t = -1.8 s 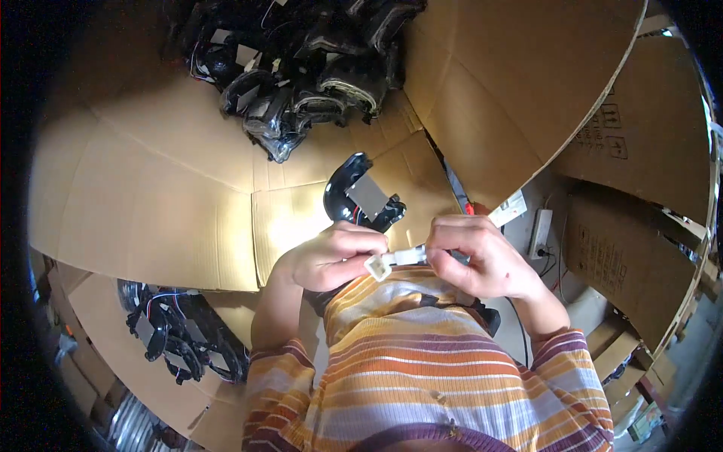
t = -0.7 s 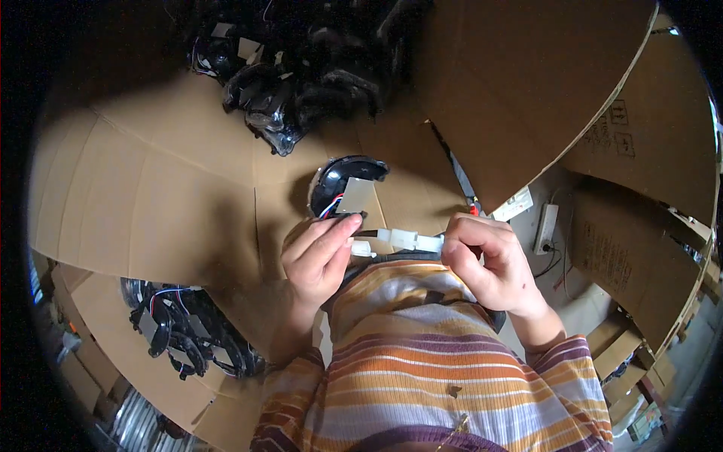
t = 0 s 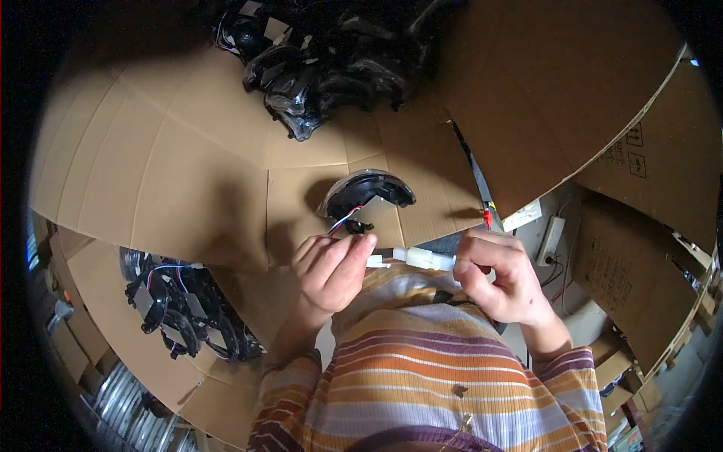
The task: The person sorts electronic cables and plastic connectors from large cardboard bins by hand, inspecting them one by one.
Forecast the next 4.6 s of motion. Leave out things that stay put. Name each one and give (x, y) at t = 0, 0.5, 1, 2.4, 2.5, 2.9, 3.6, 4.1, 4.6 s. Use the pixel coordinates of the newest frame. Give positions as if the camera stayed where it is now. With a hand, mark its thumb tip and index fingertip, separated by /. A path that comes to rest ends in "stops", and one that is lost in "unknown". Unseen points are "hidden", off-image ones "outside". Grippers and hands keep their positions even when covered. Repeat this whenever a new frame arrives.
white test plug with cable: (442, 262) (440, 260) (434, 276) (441, 271) (447, 276) (447, 263) (450, 244) (431, 240) (417, 263)
black wired headlamp: (367, 198) (340, 202) (339, 204) (150, 347) (150, 345) (154, 331) hidden hidden hidden
black wired headlamp: hidden hidden hidden outside outside outside outside (287, 4) (335, 132)
right hand: (461, 271)/(463, 273) (460, 267)/(461, 272) (453, 286)/(456, 285) (462, 282)/(454, 270) (466, 282)/(462, 272) (462, 271)/(461, 264) (461, 249)/(461, 248) (444, 245)/(443, 245) (436, 266)/(434, 262)

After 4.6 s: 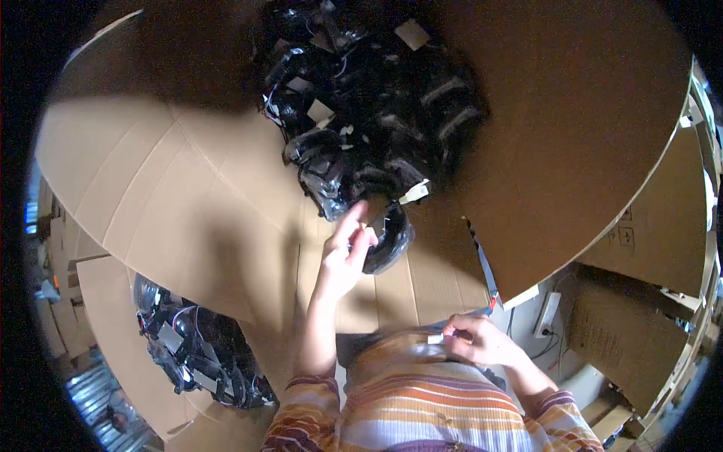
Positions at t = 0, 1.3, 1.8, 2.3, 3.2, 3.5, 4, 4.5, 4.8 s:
white test plug with cable: (435, 339) (495, 376) (478, 351) (470, 343) (457, 345) (453, 343) (455, 335) (444, 328) (445, 331)
black wired headlamp: (382, 235) (415, 275) (416, 285) (408, 283) (149, 312) (149, 312) hidden hidden hidden
black wired headlamp: (311, 147) (311, 147) (311, 147) (311, 147) (311, 147) (312, 147) (313, 145) (302, 142) (339, 210)
left hand: (369, 232)/(362, 203) (420, 313)/(428, 303) (416, 339)/(429, 334) (393, 350)/(405, 343) (303, 174)/(290, 157) (293, 155)/(290, 140) (298, 146)/(295, 131) (271, 141)/(265, 142) (314, 224)/(317, 229)
right hand: (450, 342)/(449, 339) (506, 370)/(505, 370) (492, 352)/(492, 349) (489, 344)/(492, 341) (472, 348)/(474, 345) (467, 344)/(468, 341) (465, 338)/(467, 335) (457, 331)/(458, 329) (459, 333)/(460, 330)

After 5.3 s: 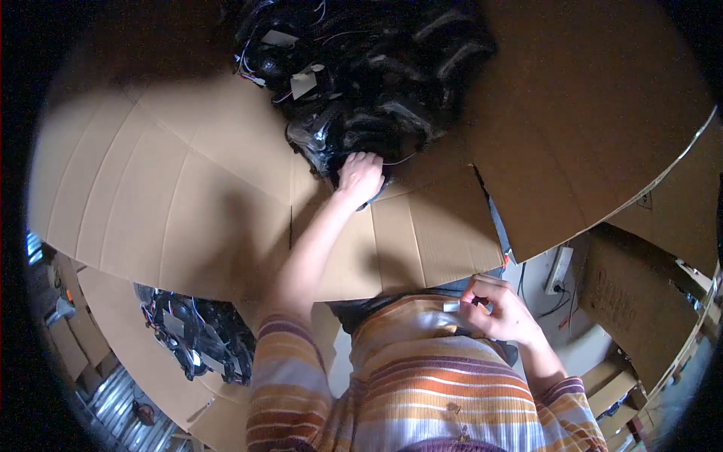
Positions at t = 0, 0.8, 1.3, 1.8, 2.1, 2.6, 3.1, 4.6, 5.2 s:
white test plug with cable: (451, 306) (444, 312) (469, 325) (456, 324) (471, 306) (489, 327) (478, 332) (476, 298) (453, 291)
black wired headlamp: (361, 179) (393, 210) (387, 245) (414, 260) (409, 254) (407, 244) (407, 246) (146, 310) hidden
left hand: (377, 180)/(377, 165) (396, 231)/(397, 208) (408, 302)/(408, 306) (426, 331)/(416, 333) (422, 319)/(419, 323) (411, 308)/(420, 303) (411, 314)/(408, 312) (266, 127)/(272, 121) (274, 96)/(281, 94)
right hand: (468, 310)/(468, 305) (459, 313)/(460, 308) (488, 321)/(485, 318) (473, 328)/(474, 324) (488, 313)/(491, 309) (504, 332)/(505, 327) (495, 332)/(494, 326) (490, 300)/(491, 298) (467, 294)/(468, 293)

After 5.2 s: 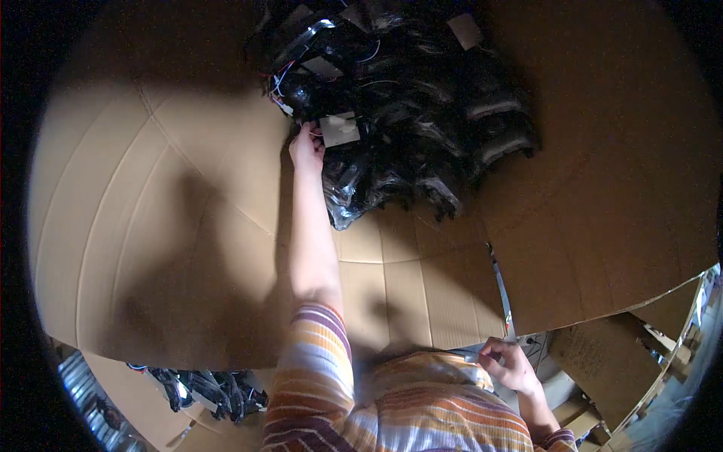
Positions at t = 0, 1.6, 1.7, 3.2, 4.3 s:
white test plug with cable: (470, 357) (486, 363) (489, 363) (517, 369) (475, 357)
black wired headlamp: (340, 131) (439, 314) (437, 312) (271, 330) (130, 340)
left hand: (305, 125)/(314, 125) (464, 371)/(456, 368) (463, 367)/(460, 358) (200, 451)/(190, 430) (302, 76)/(306, 81)
right hand: (482, 361)/(482, 359) (501, 372)/(503, 368) (504, 369)/(505, 365) (525, 372)/(527, 371) (486, 359)/(487, 358)

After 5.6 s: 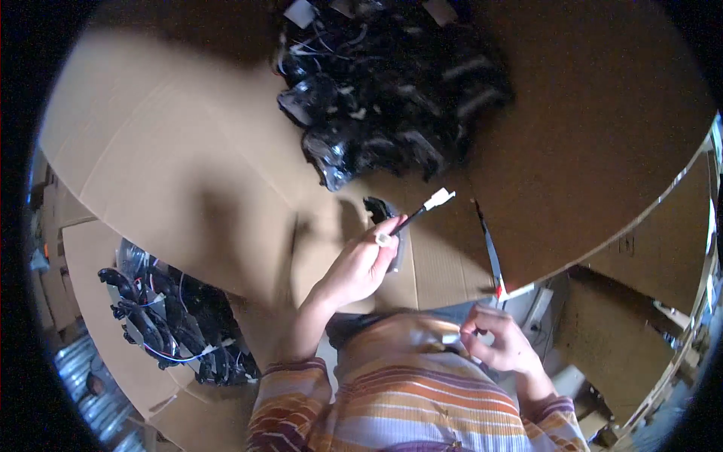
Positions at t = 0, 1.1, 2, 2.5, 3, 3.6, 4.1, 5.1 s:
white test plug with cable: (451, 338) (497, 317) (472, 308) (487, 314) (478, 308) (476, 301) (465, 297) (449, 314)
black wired headlamp: (385, 231) (395, 246) (394, 251) (113, 318) (119, 300) stops
black wired headlamp: (307, 103) (307, 103) (307, 103) (307, 103) (307, 103) (307, 103) (311, 96) (424, 245)
left hand: (391, 244)/(398, 222) (418, 295)/(429, 283) (416, 306)/(421, 303) unknown
right hand: (465, 339)/(467, 337) (509, 319)/(510, 318) (488, 311)/(493, 311) (501, 316)/(500, 314) (490, 312)/(491, 310) (487, 304)/(485, 303) (477, 299)/(475, 300) (462, 320)/(461, 317)

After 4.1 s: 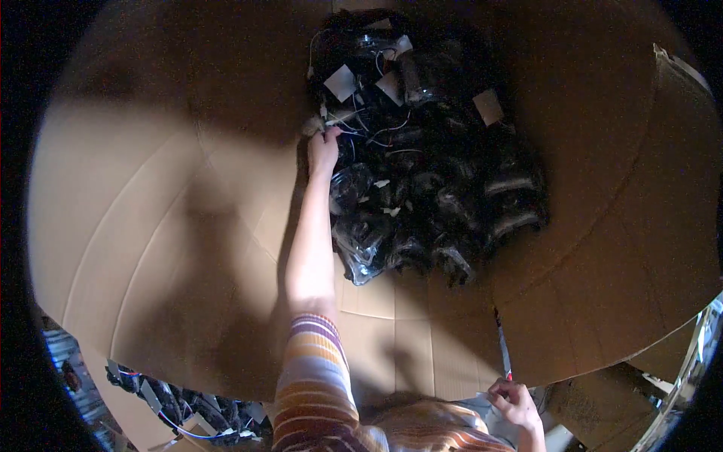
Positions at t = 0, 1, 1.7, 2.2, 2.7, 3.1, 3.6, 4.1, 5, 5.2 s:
white test plug with cable: (481, 394) (474, 420) (469, 404) (489, 424) (486, 434) (486, 417) (479, 426) (475, 418) (465, 402) (463, 403)
black wired headlamp: (349, 188) (454, 358) (453, 357) (445, 378) (441, 367) (446, 375) (323, 410) (174, 405) hidden hidden
black wired headlamp: hidden hidden hidden hidden hidden hidden hidden hidden (362, 207) (374, 217)
left hand: (335, 130)/(332, 133) (449, 403)/(467, 391) (446, 395)/(477, 385) (451, 418)/(459, 400) (436, 430)/(458, 422) (442, 426)/(460, 411) unknown
right hand: (491, 397)/(489, 396) (484, 424)/(482, 421) (479, 410)/(481, 408) (501, 424)/(500, 422) (500, 432)/(500, 427) (500, 417)/(500, 414) (494, 427)/(492, 423) (488, 420)/(486, 416) (477, 406)/(475, 404) (476, 407)/(475, 404)

